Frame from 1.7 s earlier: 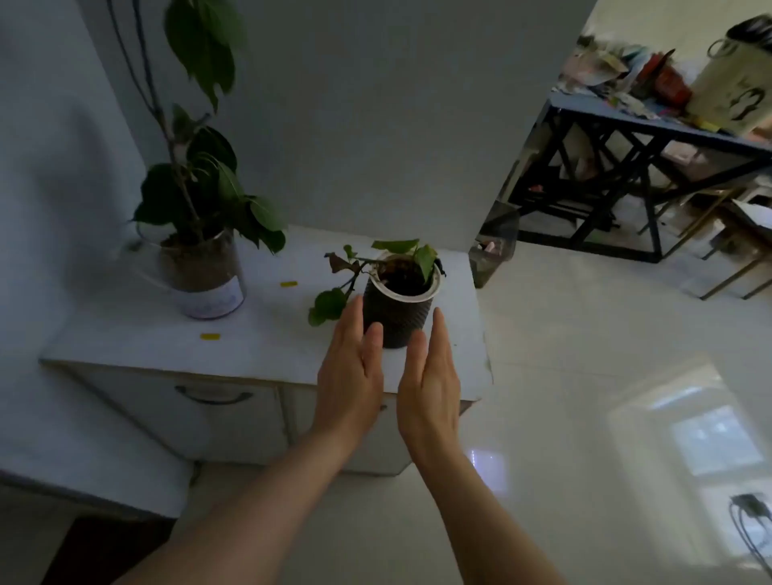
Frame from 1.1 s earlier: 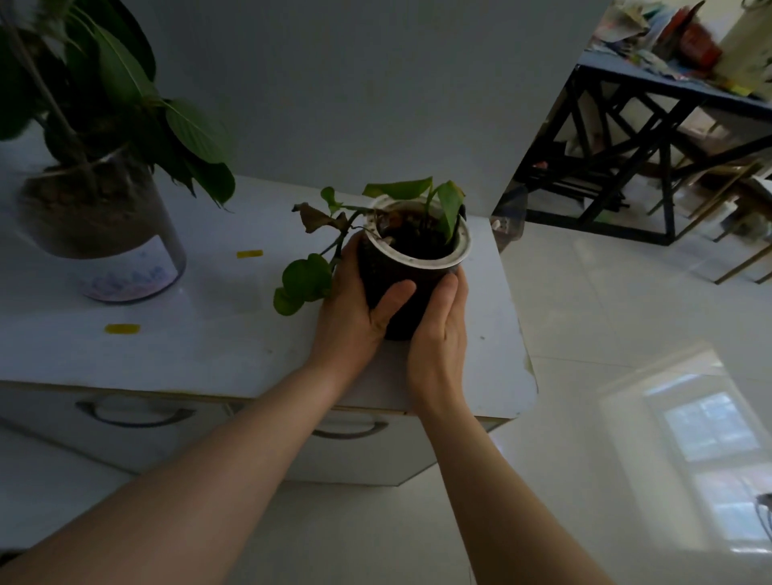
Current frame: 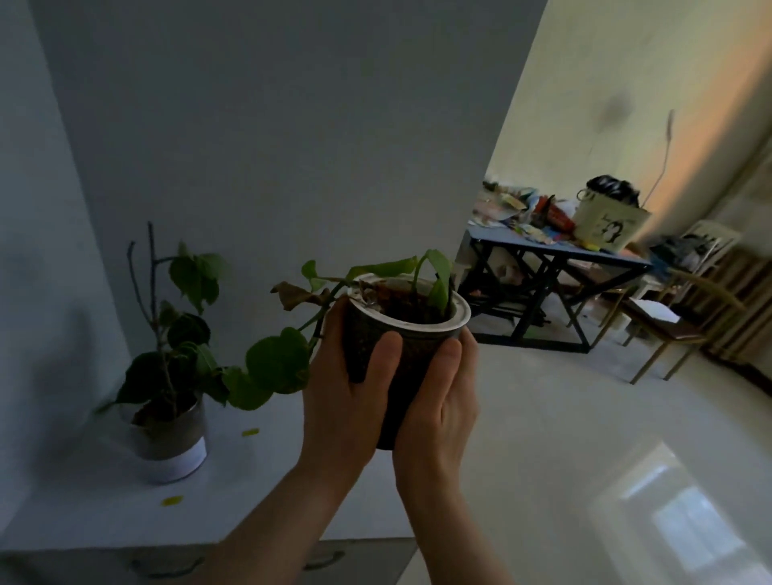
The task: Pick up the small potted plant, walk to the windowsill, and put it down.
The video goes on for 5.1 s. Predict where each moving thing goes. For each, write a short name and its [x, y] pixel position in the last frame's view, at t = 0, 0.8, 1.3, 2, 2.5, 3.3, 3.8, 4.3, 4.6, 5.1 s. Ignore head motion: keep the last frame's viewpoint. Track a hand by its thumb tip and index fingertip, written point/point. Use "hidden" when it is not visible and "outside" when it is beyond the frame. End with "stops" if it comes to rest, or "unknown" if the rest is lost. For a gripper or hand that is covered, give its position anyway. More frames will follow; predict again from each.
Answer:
small plant in dark pot: [403, 350] hidden hidden outside outside outside outside outside outside outside

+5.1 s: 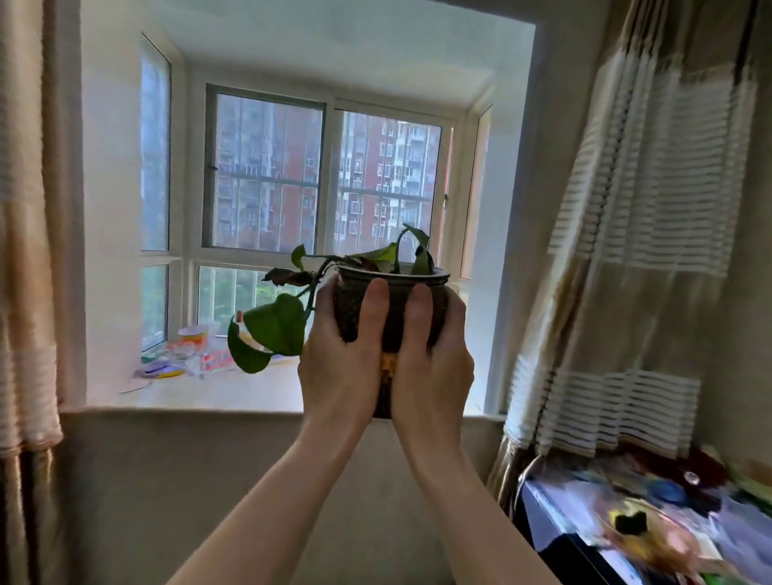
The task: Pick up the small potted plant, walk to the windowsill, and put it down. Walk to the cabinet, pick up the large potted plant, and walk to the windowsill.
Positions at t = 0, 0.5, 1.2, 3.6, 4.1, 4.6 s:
small plant in dark pot: [390, 323] [378, 289] [353, 278] hidden [364, 332] [364, 332]
left hand: [377, 283]/[365, 274] [371, 271]/[365, 265] [350, 267]/[348, 265] unknown
right hand: [424, 292]/[414, 283] [396, 274]/[393, 269] [365, 270]/[366, 269] unknown

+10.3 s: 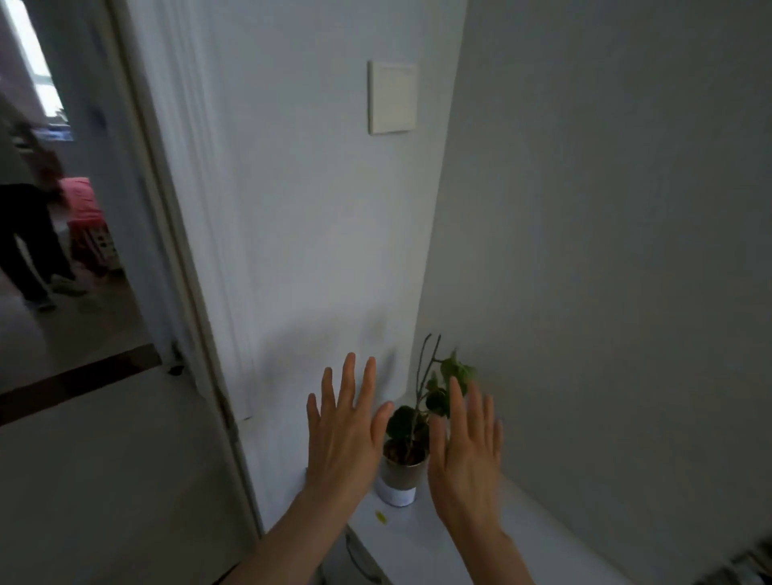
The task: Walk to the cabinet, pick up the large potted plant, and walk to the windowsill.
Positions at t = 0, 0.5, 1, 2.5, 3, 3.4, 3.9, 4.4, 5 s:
tall plant in clear glass pot: [402, 468] [402, 468] [402, 468] [424, 419] [589, 465] hidden hidden hidden hidden
left hand: [386, 404]/[369, 358] [376, 417]/[377, 378] [370, 466]/[371, 433] [394, 408]/[415, 374] [551, 442]/[570, 368] unknown
right hand: [443, 417]/[458, 379] [398, 456]/[424, 432] [384, 480]/[416, 468] [424, 422]/[470, 408] [625, 493]/[704, 459] unknown

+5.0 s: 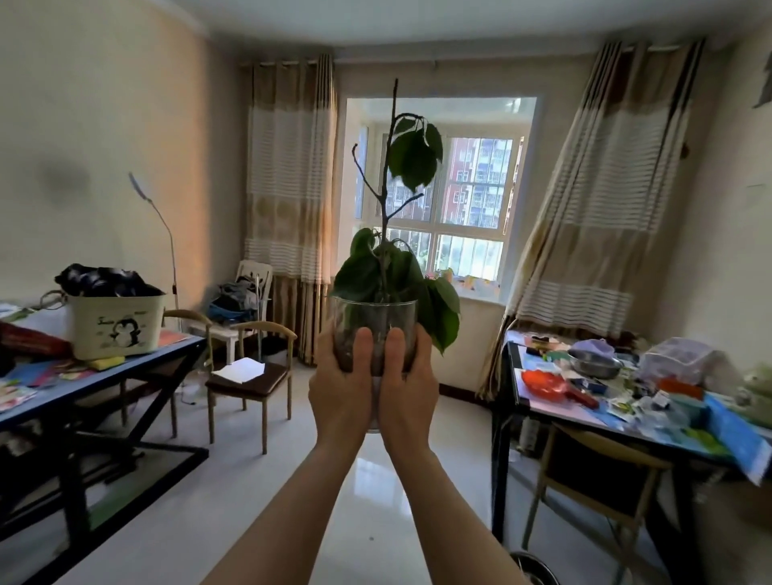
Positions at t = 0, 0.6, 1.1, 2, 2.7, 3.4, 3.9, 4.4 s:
tall plant in clear glass pot: [375, 339] [345, 277] [351, 258] [355, 235] [368, 229] [376, 227] [390, 228] [398, 231]
left hand: [362, 329]/[347, 312] [335, 267]/[334, 263] [345, 253]/[344, 250] [348, 230]/[351, 228] [362, 225]/[363, 223] [371, 223]/[373, 221] [386, 224]/[388, 224] [395, 228]/[397, 228]
right hand: [394, 331]/[400, 319] [352, 270]/[360, 268] [355, 253]/[362, 253] [358, 231]/[363, 232] [371, 227]/[374, 226] [378, 224]/[382, 224] [393, 226]/[395, 227] [400, 229]/[403, 229]

